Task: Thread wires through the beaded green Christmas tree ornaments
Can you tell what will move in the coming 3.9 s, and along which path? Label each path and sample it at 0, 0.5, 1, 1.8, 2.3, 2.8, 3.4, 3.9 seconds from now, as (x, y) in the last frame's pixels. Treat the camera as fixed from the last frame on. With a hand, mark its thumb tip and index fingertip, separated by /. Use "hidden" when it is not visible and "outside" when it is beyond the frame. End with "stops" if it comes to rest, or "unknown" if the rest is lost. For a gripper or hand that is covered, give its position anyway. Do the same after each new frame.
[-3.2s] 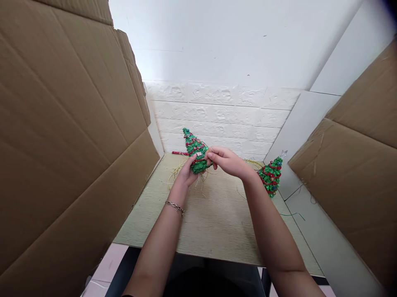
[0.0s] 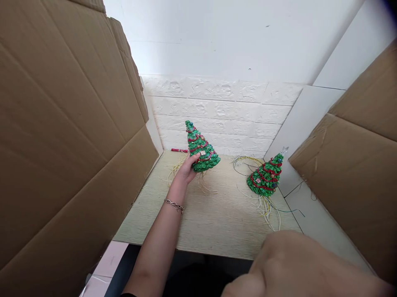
green beaded Christmas tree ornament: (200, 150) (199, 149) (183, 145) (179, 145) (180, 147) (180, 145) (184, 147) (189, 148)
long pale yellow wire: hidden hidden hidden hidden hidden (206, 166) (241, 132) hidden
left hand: (201, 153)/(202, 147) (199, 152)/(201, 148) (173, 145)/(187, 142) (164, 148)/(183, 142) (166, 147)/(184, 142) (167, 147)/(185, 143) (170, 148)/(186, 144) (179, 148)/(192, 144)

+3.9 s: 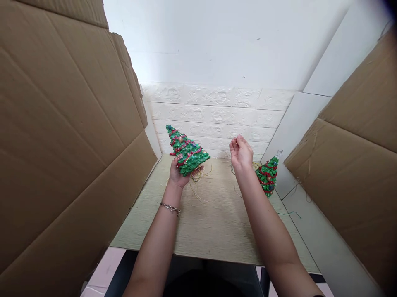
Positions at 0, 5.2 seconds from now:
green beaded Christmas tree ornament: (187, 153) (201, 154)
left hand: (178, 153)/(190, 149) (199, 157)/(203, 152)

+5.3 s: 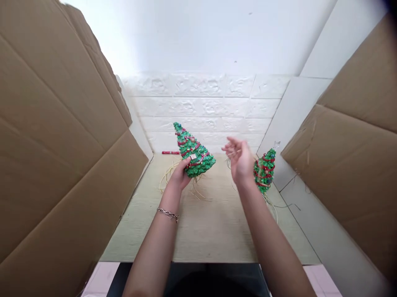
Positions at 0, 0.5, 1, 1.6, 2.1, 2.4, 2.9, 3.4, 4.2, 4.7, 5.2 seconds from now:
green beaded Christmas tree ornament: (194, 153) (200, 154) (210, 156) (206, 157) (201, 159) (195, 155) (199, 155) (202, 156) (209, 158) stops
long pale yellow wire: (257, 165) hidden hidden hidden hidden hidden (247, 179) (238, 185) (231, 178) (215, 177) (222, 177)
left hand: (192, 156)/(197, 149) (193, 152)/(202, 149) (202, 161)/(205, 152) (199, 162)/(208, 154) (193, 159)/(202, 155) (189, 156)/(196, 151) (202, 158)/(196, 150) (206, 160)/(197, 150) (214, 166)/(202, 151) stops
right hand: (249, 136)/(231, 136) (230, 155)/(219, 147) (235, 155)/(224, 147) (229, 156)/(217, 150) (228, 155)/(215, 152) (238, 149)/(227, 160) (223, 156)/(226, 159) (216, 160)/(218, 158) (219, 159)/(221, 158) (216, 162)/(216, 154) (217, 162)/(213, 161)

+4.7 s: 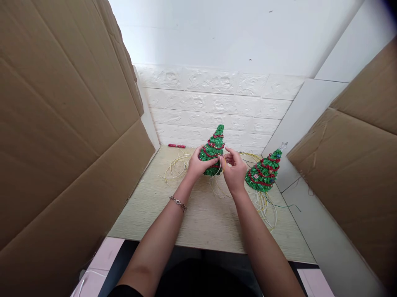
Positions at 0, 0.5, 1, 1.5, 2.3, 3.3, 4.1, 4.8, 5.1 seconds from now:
green beaded Christmas tree ornament: (213, 153) (214, 153) (214, 154) (216, 155) (207, 148) (212, 152) (212, 152) (211, 153) (208, 151)
long pale yellow wire: (219, 171) (226, 171) (230, 179) (231, 187) (216, 172) (245, 162) (241, 153) (247, 153) (240, 151)
left hand: (218, 159)/(207, 145) (218, 160)/(207, 146) (219, 161)/(208, 146) (221, 164)/(211, 148) (211, 153)/(200, 142) (215, 159)/(205, 144) (217, 160)/(206, 145) (216, 159)/(205, 145) (213, 157)/(202, 145)
right hand: (221, 157)/(222, 149) (223, 156)/(218, 155) (230, 158)/(220, 153) (228, 157)/(226, 141) (210, 162)/(222, 146) (229, 157)/(223, 153) (231, 154)/(233, 146) (243, 150)/(240, 151) (237, 154)/(234, 156)

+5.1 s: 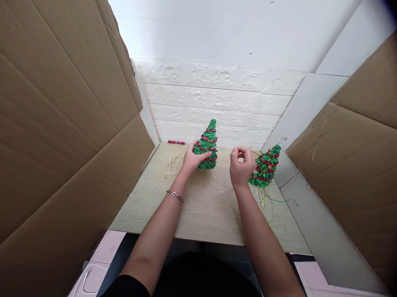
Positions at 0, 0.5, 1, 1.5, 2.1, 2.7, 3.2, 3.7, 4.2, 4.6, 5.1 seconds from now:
green beaded Christmas tree ornament: (207, 147) (210, 146) (201, 139) (194, 135) (199, 137) (197, 137) (202, 138) (215, 144) (214, 150) (195, 137) (182, 135)
long pale yellow wire: (239, 146) (225, 142) (211, 138) (211, 127) (208, 124) hidden hidden hidden hidden hidden hidden
left hand: (212, 153)/(201, 141) (214, 153)/(199, 135) (209, 144)/(193, 131) (202, 140)/(187, 130) (205, 141)/(191, 131) (206, 141)/(192, 130) (208, 144)/(195, 132) (219, 155)/(209, 135) (215, 157)/(215, 144) (192, 138)/(196, 133) (175, 131)/(184, 130)
right hand: (235, 149)/(233, 151) (239, 151)/(238, 151) (216, 135)/(234, 121) (201, 128)/(202, 136) (209, 127)/(207, 128) (201, 137)/(201, 140) (203, 135)/(211, 133) (209, 125)/(217, 131) (209, 127)/(210, 130) (226, 124)/(219, 124) (192, 163)/(191, 161)

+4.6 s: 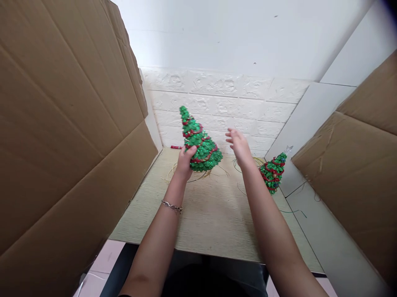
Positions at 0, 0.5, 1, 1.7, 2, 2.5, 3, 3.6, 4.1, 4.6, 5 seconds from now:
green beaded Christmas tree ornament: (200, 144) (187, 142) (197, 144) (199, 147) (198, 147) (189, 142) (194, 143) (193, 141) (197, 141) (193, 142) (190, 142)
thin pale yellow wire: hidden hidden hidden (243, 127) (216, 143) (201, 146) (207, 142) hidden hidden (205, 146) (205, 143)
left hand: (197, 145)/(201, 140) (180, 138)/(188, 137) (190, 141)/(198, 138) (190, 142)/(201, 144) (194, 143)/(199, 142) (191, 143)/(189, 138) (204, 150)/(196, 141) (205, 150)/(193, 140) (210, 153)/(196, 139) (202, 147)/(193, 139) (201, 147)/(190, 140)
right hand: (230, 131)/(223, 130) (195, 169)/(194, 167) (200, 166)/(197, 166) (244, 127)/(237, 130) (226, 136)/(226, 144) (205, 143)/(202, 144) (207, 144)/(202, 145) (205, 146)/(204, 149) (211, 146)/(209, 149) (208, 149)/(207, 146) (211, 147)/(209, 151)

